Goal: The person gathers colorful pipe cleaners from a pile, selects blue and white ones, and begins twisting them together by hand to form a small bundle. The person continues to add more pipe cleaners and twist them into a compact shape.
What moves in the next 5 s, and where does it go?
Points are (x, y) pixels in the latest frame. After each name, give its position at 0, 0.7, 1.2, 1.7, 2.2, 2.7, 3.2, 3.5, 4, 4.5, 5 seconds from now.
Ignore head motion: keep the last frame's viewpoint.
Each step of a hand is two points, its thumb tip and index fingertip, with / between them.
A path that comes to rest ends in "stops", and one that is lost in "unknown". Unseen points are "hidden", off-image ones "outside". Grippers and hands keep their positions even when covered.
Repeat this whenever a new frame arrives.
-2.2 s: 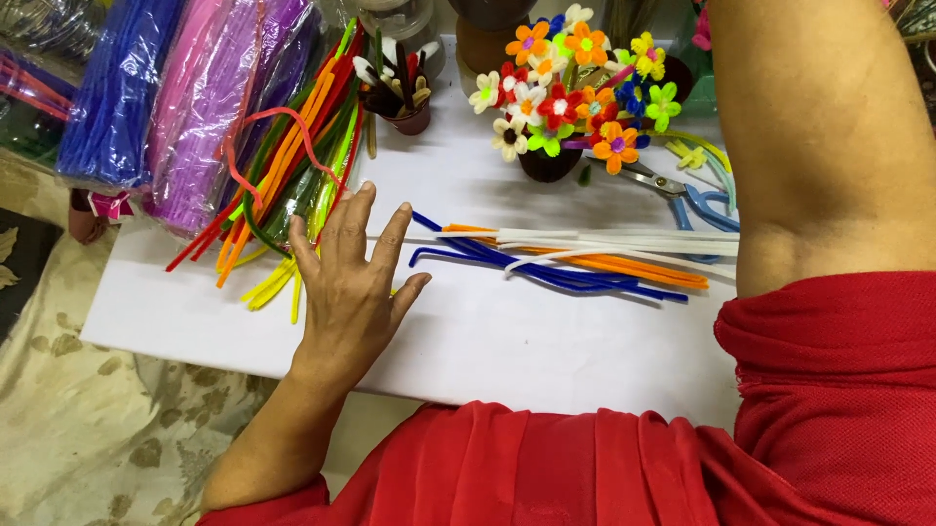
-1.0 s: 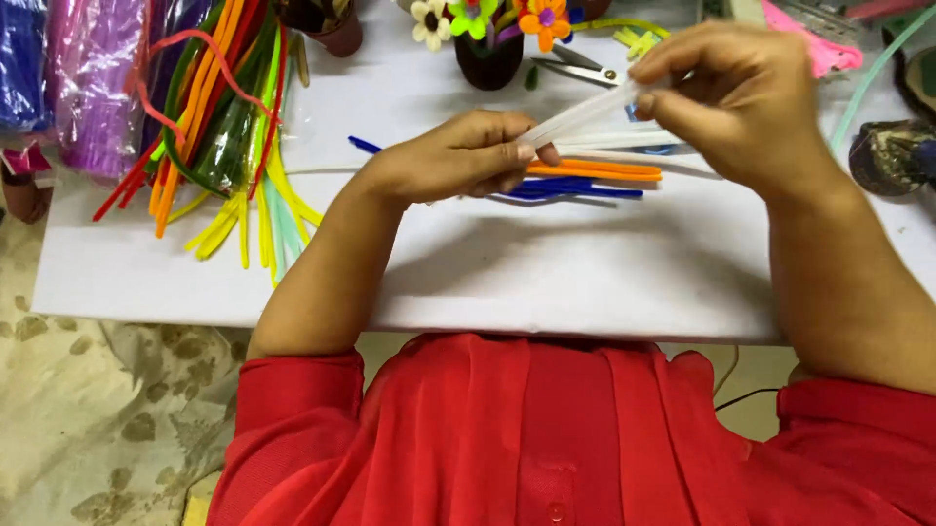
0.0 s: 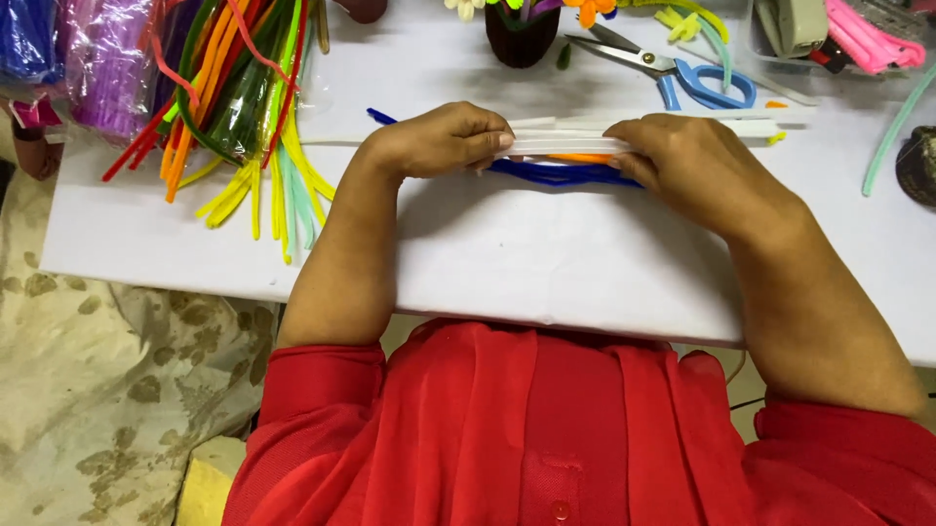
translucent white stick: (541, 149) (572, 170) (485, 107) (499, 112) (512, 117) (575, 226) (584, 165) (563, 136) (529, 188) (556, 240) (571, 232)
translucent white stick: (541, 140) (572, 163) (482, 97) (496, 103) (509, 108) (575, 219) (582, 157) (560, 128) (529, 178) (562, 228) (571, 224)
blue pipe cleaner: hidden hidden hidden (532, 136) (637, 139) (666, 150) (745, 88) (774, 66) (718, 100) (683, 111) (669, 111)
bunch of blue, orange and white pipe cleaners: (556, 158) (556, 158) (556, 158) (556, 158) (556, 158) (556, 158) (545, 112) (552, 89) stops
left hand: (511, 139)/(482, 165) (555, 170)/(545, 188) (473, 101)/(467, 137) (497, 105)/(487, 144) (505, 120)/(494, 151) (569, 226)/(551, 240) (578, 168)/(601, 148) (560, 135)/(554, 156) (514, 170)/(500, 203) (562, 222)/(521, 246) (566, 230)/(529, 247)
right hand: (615, 159)/(609, 139) (585, 172)/(580, 147) (584, 168)/(587, 155) (612, 118)/(608, 122) (723, 128)/(721, 120) (617, 154)/(619, 144) (710, 85)/(709, 73) (756, 64)/(747, 52) (671, 122)/(666, 127) (634, 130)/(624, 143) (635, 122)/(622, 131)

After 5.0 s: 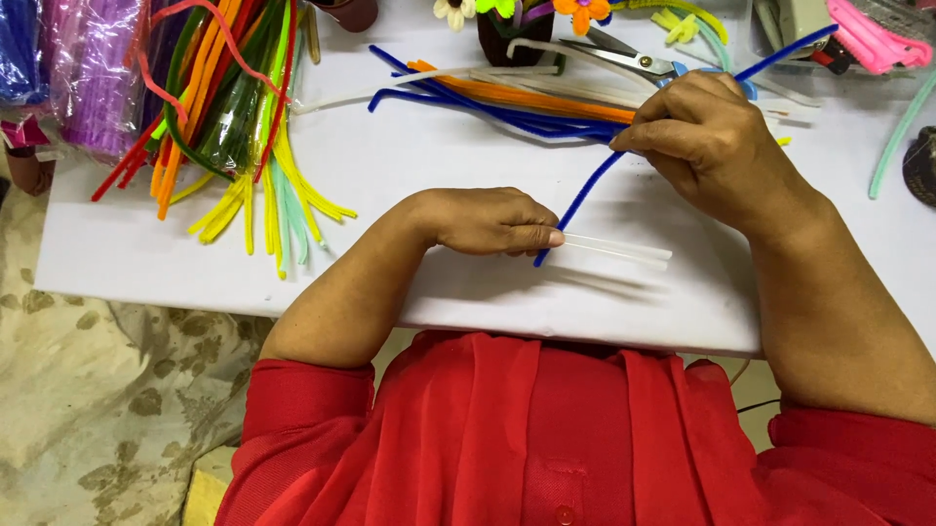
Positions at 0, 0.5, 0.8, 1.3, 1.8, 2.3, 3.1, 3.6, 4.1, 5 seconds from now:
translucent white stick: (567, 244) (576, 242) (586, 181) (564, 141) (580, 187) (597, 243) (576, 153) (597, 252) (579, 145) (586, 148)
translucent white stick: (567, 237) (576, 231) (585, 171) (562, 134) (580, 180) (599, 234) (575, 145) (599, 242) (576, 136) (583, 139)
blue pipe cleaner: (665, 120) (650, 126) (653, 135) (628, 197) (606, 203) (597, 198) (575, 163) (589, 240) (569, 146) (571, 149)
left hand: (562, 243)/(525, 260) (570, 242)/(531, 252) (578, 189)/(558, 211) (565, 150)/(540, 157) (569, 201)/(544, 188) (589, 258)/(560, 234) (575, 172)/(553, 144) (582, 270)/(566, 249) (577, 160)/(562, 149) (583, 165)/(579, 153)
right hand: (631, 131)/(617, 141) (622, 128)/(608, 134) (633, 131)/(624, 125) (583, 193)/(588, 210) (594, 195)/(604, 201) (607, 179)/(600, 171) (600, 166)/(596, 177) (603, 234)/(608, 217) (587, 171)/(578, 166) (586, 170)/(580, 168)

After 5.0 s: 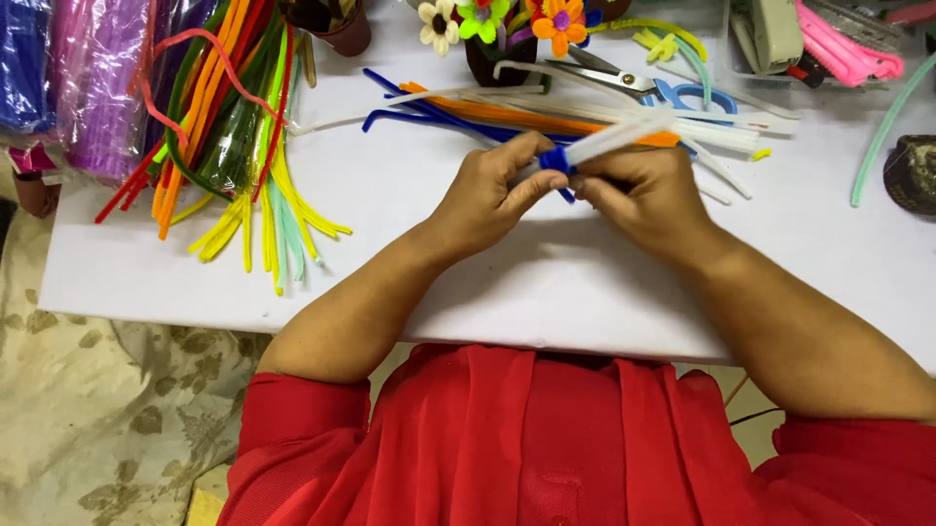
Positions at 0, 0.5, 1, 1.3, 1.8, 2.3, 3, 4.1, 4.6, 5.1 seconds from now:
translucent white stick: (569, 159) (575, 219) (571, 146) (576, 164) (584, 194) (592, 225) (574, 156) (551, 171) stops
translucent white stick: (566, 150) (575, 213) (568, 138) (574, 156) (583, 186) (592, 217) (569, 149) (545, 167) stops
blue pipe cleaner: (556, 161) (562, 217) (555, 149) (564, 177) (567, 221) (575, 218) (564, 161) stops
left hand: (566, 176)/(563, 164) (557, 226)/(568, 196) (560, 164)/(566, 155) (562, 193)/(560, 166) (567, 232)/(578, 206) (578, 234)/(585, 220) (576, 180)/(559, 179) (566, 165)/(554, 166) (564, 158)/(566, 156) (563, 157)/(563, 149)
right hand: (572, 181)/(566, 178) (578, 203)/(584, 201) (577, 178)/(576, 164) (585, 184)/(595, 197) (585, 212)/(581, 211) (587, 198)/(581, 192) (578, 161)/(578, 167) (573, 177)/(566, 155) (574, 167)/(568, 163) (571, 168)/(569, 166)

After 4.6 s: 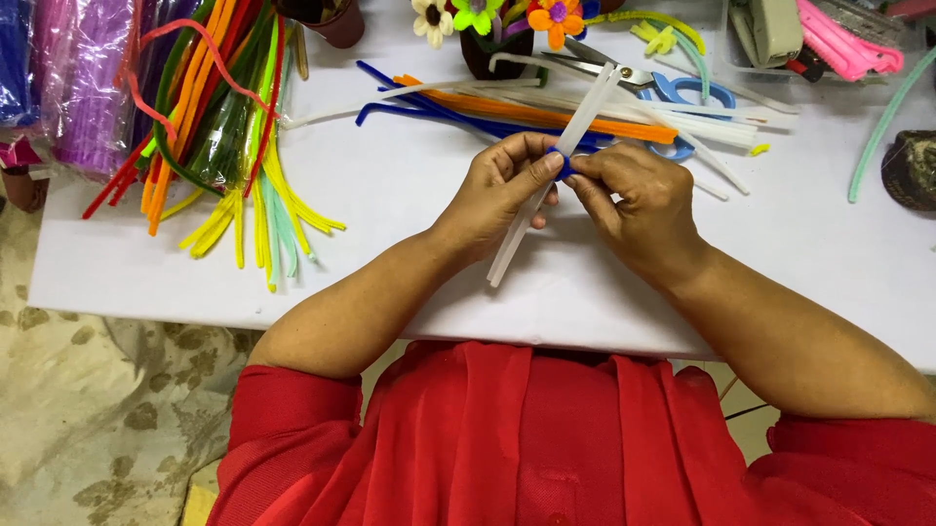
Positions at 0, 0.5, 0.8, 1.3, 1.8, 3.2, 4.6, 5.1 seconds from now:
translucent white stick: (554, 172) (555, 170) (553, 166) (557, 175) (558, 168) (573, 161) (567, 170) (561, 174)
translucent white stick: (547, 169) (548, 167) (547, 163) (550, 172) (552, 165) (566, 158) (560, 167) (554, 171)
left hand: (562, 156)/(564, 153) (561, 155)/(561, 147) (559, 151)/(559, 144) (561, 158)/(562, 158) (560, 161)/(561, 156) (564, 165)/(568, 124) (559, 154)/(554, 152) (555, 164)/(544, 162)
right hand: (572, 165)/(566, 161) (569, 165)/(567, 164) (570, 165)/(563, 170) (574, 161)/(572, 167) (569, 169)/(574, 161) (589, 155)/(595, 148) (584, 156)/(578, 153) (571, 169)/(570, 164)

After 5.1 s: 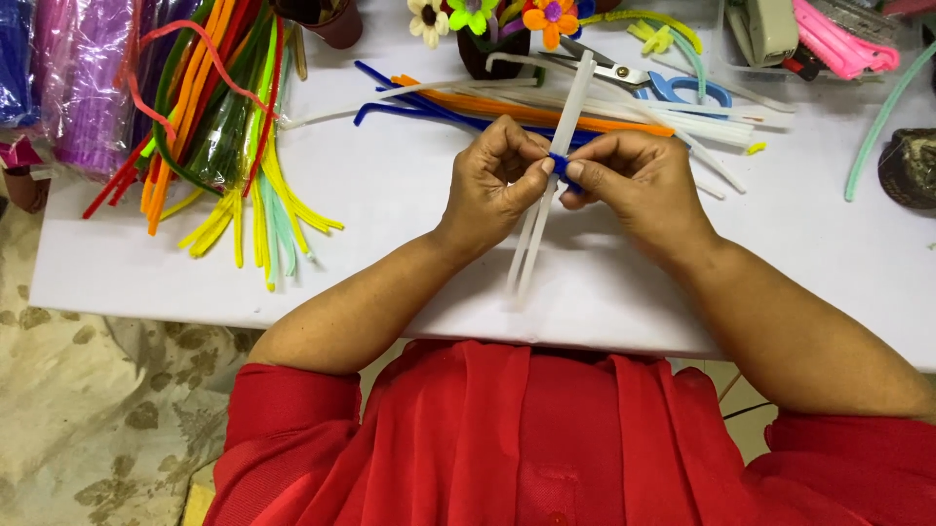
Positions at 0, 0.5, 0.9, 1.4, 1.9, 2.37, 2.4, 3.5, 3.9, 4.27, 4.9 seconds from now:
translucent white stick: (557, 172) (560, 172) (562, 166) (545, 180) (555, 175) (560, 236) (555, 238) (557, 201) (559, 200) (557, 200) (552, 207)
translucent white stick: (550, 169) (553, 168) (555, 163) (538, 177) (548, 172) (554, 240) (550, 241) (557, 195) (559, 196) (557, 193) (552, 200)
blue pipe cleaner: (560, 167) (564, 166) (559, 163) (556, 176) (563, 175) (571, 206) (568, 213) (575, 200) (569, 199) (581, 203) (577, 209)
left hand: (551, 163)/(540, 161) (555, 162)/(554, 137) (567, 173)/(564, 159) (557, 167)/(559, 170) (564, 161)/(568, 169) (573, 225)/(577, 232) (573, 232)/(578, 240) (559, 207)/(562, 112) (547, 206)/(588, 132) (542, 205)/(577, 118) (523, 205)/(566, 127)
right hand: (567, 167)/(566, 163) (568, 171)/(569, 176) (571, 170)/(571, 174) (572, 170)/(568, 164) (571, 162)/(573, 169) (569, 220)/(572, 238) (568, 225)/(570, 242) (579, 205)/(572, 177) (567, 210)/(573, 206) (575, 207)/(578, 211) (570, 217)/(568, 214)

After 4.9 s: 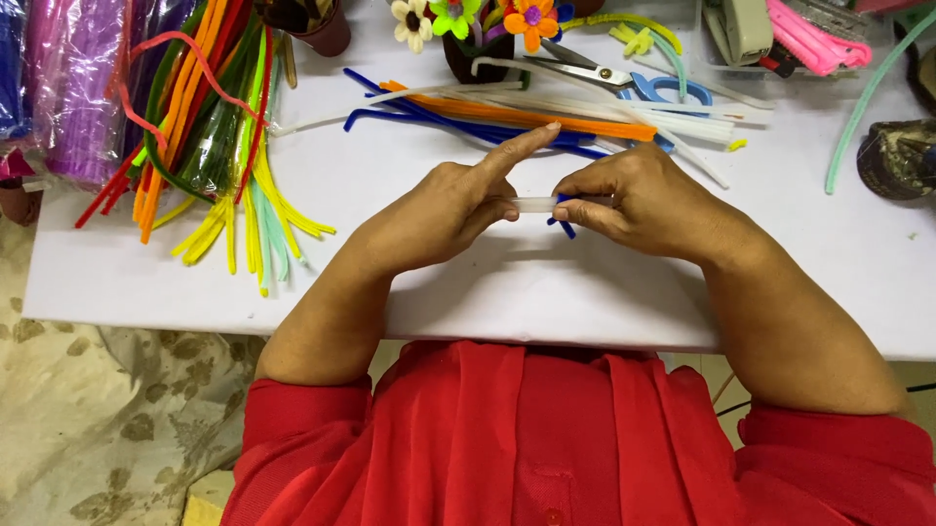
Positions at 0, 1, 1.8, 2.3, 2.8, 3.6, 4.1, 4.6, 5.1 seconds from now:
translucent white stick: (538, 207) (542, 197) (531, 220) (509, 196) (530, 194) (536, 194) (582, 154) (550, 208) (552, 215)
translucent white stick: (538, 200) (542, 191) (530, 213) (509, 188) (529, 187) (534, 200) (481, 187) (459, 157) (549, 168)
blue pipe cleaner: (563, 209) (566, 203) (564, 226) (511, 196) (534, 193) (507, 217) (470, 203) (456, 175) (497, 212)
left hand: (510, 206)/(548, 128) (524, 190)/(526, 190) (520, 215)/(506, 223) (449, 189)/(440, 203) (480, 199)/(460, 212) (519, 202)/(517, 203) (484, 191)/(472, 202) (463, 152)/(471, 164) (508, 195)/(505, 204)
right hand: (556, 217)/(555, 214) (561, 208)/(550, 192) (546, 225)/(549, 226) (565, 199)/(572, 209) (583, 193)/(576, 178) (576, 182)/(569, 176) (664, 139)/(662, 123) (629, 174)/(624, 173) (599, 150)/(597, 141)

